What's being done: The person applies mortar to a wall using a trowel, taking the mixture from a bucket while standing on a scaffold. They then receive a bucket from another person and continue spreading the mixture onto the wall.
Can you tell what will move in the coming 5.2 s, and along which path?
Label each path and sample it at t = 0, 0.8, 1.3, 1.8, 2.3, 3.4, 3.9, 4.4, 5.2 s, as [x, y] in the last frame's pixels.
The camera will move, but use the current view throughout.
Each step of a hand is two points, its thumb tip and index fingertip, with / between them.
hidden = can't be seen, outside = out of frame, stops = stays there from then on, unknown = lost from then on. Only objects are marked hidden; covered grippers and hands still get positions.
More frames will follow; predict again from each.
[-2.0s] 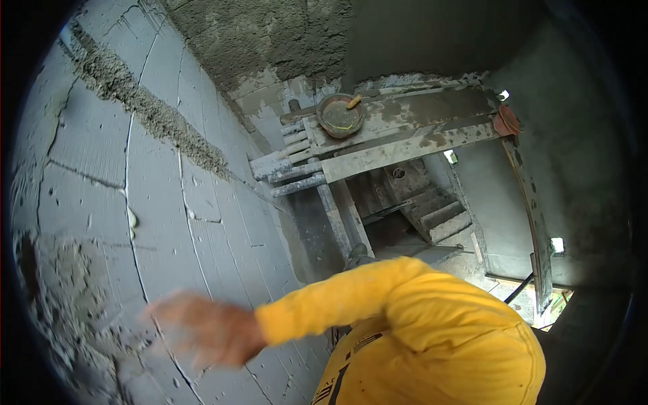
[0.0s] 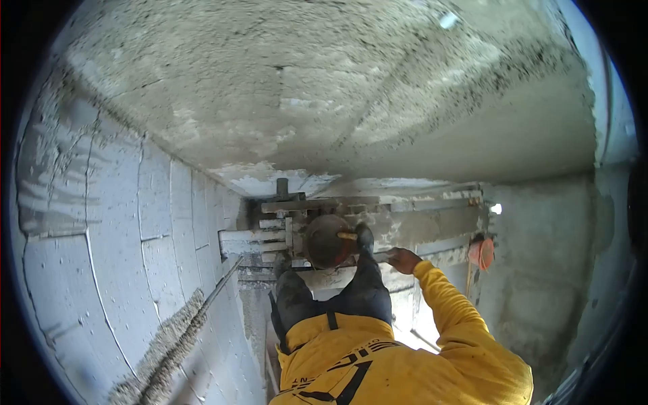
round mortar bucket with yellow cord handle: [328, 241] [328, 241] [328, 241] [328, 241] [328, 241] [315, 259] [288, 286] [269, 282] [273, 275]
steel trowel with wooden handle: [339, 235] [339, 235] [339, 235] [337, 236] [338, 242] [339, 238] [329, 244] [306, 253] [266, 261]

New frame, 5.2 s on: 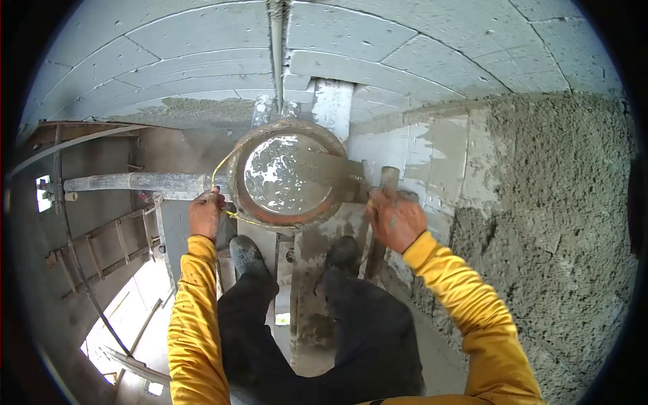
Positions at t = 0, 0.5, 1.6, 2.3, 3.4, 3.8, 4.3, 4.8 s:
steel trowel with wooden handle: [349, 178] [309, 196] [311, 196] [365, 191] [361, 203] [308, 203] [313, 200] [358, 221]
left hand: [215, 189]/[218, 192] [214, 143]/[205, 130] [135, 282]/[123, 245] [147, 264]/[134, 209] [219, 269]/[224, 233] [178, 307]/[170, 275] [179, 279]/[177, 243] [180, 237]/[177, 190]
right hand: [373, 208]/[377, 198] [323, 210]/[324, 203] [325, 213]/[332, 200] [372, 218]/[384, 209] [384, 230]/[387, 219] [313, 214]/[322, 209] [332, 220]/[337, 206] [372, 235]/[367, 226]

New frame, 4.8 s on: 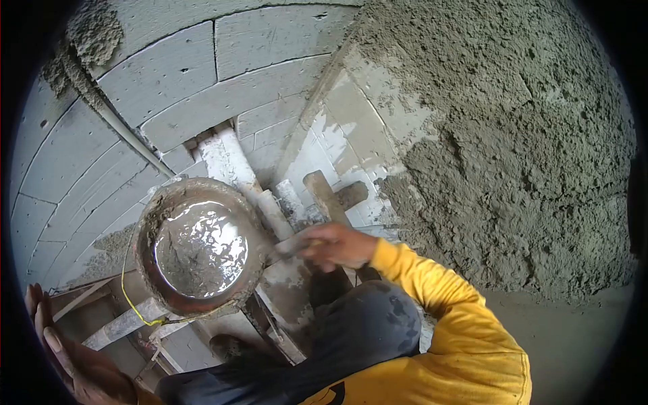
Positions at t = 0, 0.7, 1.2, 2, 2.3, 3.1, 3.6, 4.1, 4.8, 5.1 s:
steel trowel with wooden handle: [283, 248] [274, 222] [213, 267] [342, 171] [422, 190] [208, 267] [195, 255] [420, 166] [206, 263] [201, 259]
right hand: [312, 252]/[302, 246] [313, 235]/[311, 217] [231, 276]/[237, 259] [362, 193]/[356, 195] [434, 216]/[434, 218] [233, 270]/[235, 254] [235, 254]/[233, 241] [428, 189]/[426, 193] [229, 267]/[230, 255] [228, 269]/[226, 251]

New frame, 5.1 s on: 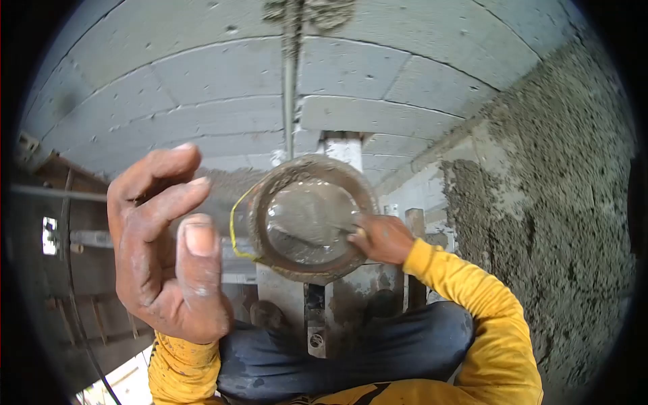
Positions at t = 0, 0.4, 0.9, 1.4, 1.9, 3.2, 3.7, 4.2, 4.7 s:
steel trowel with wooden handle: [333, 225] [403, 201] [475, 217] [330, 238] [327, 220] [328, 238] [345, 227] [505, 250] [448, 240]
left hand: [194, 225]/[202, 184] [190, 188]/[207, 156] [270, 176]/[278, 153] [225, 249]/[218, 204] [227, 192]/[236, 165] [218, 262]/[223, 208] [210, 213]/[223, 176] [232, 187]/[250, 149] [311, 211]/[312, 186]
right hand: [356, 243]/[358, 229] [410, 208]/[402, 209] [476, 245]/[480, 243] [346, 245]/[348, 237] [356, 239]/[359, 223] [341, 243]/[347, 236] [366, 244]/[370, 228] [498, 269]/[492, 273] [451, 275]/[457, 259]

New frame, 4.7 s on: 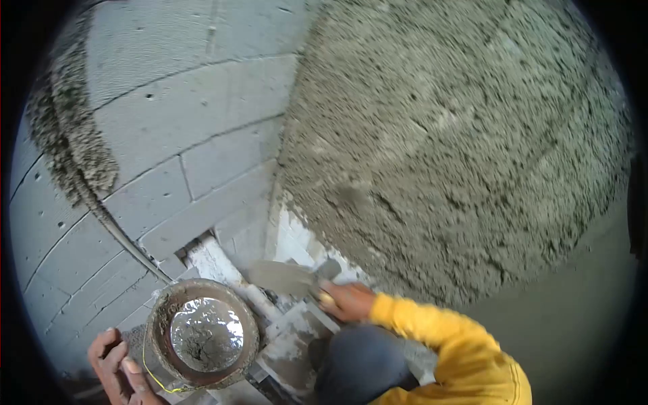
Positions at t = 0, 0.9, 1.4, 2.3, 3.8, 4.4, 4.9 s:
round mortar bucket with yellow cord handle: [201, 334] [201, 334] [219, 315] [204, 325] [303, 363] [296, 363] [291, 357]
steel trowel with wooden handle: [300, 285] [262, 288] [302, 278] outside [460, 348] [336, 318] [360, 345]
left hand: [123, 362]/[121, 348] [138, 349]/[146, 354] [159, 336]/[178, 343] [178, 332]/[194, 351] outside [255, 379]/[260, 381] [250, 373]/[256, 376]
right hand: [326, 307]/[323, 291] [287, 318]/[286, 305] [308, 305]/[315, 294] outside [487, 369]/[482, 355] [365, 339]/[360, 322] [388, 360]/[379, 343]

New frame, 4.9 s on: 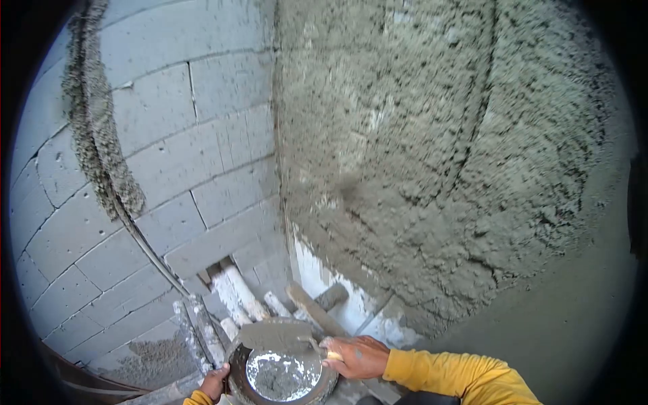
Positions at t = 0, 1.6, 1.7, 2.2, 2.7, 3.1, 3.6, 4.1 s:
round mortar bucket with yellow cord handle: [281, 369] [281, 361] [277, 368] [282, 366] [287, 356] [285, 349] [278, 353] [272, 354]
steel trowel with wooden handle: [299, 340] [286, 347] [283, 345] [300, 352] [308, 319] [291, 337] [310, 340] [300, 372]
left hand: [225, 364]/[235, 373] [212, 350]/[222, 352] [213, 356]/[220, 357] [223, 371]/[238, 378] [241, 353]/[245, 372] [242, 342]/[250, 360] [243, 348]/[253, 368] [237, 352]/[250, 369]
right hand: [327, 362]/[325, 345] [313, 365]/[308, 349] [313, 366]/[308, 350] [322, 363]/[323, 351] [327, 326]/[328, 323] [304, 349]/[304, 346] [317, 345]/[322, 340] [297, 376]/[308, 379]

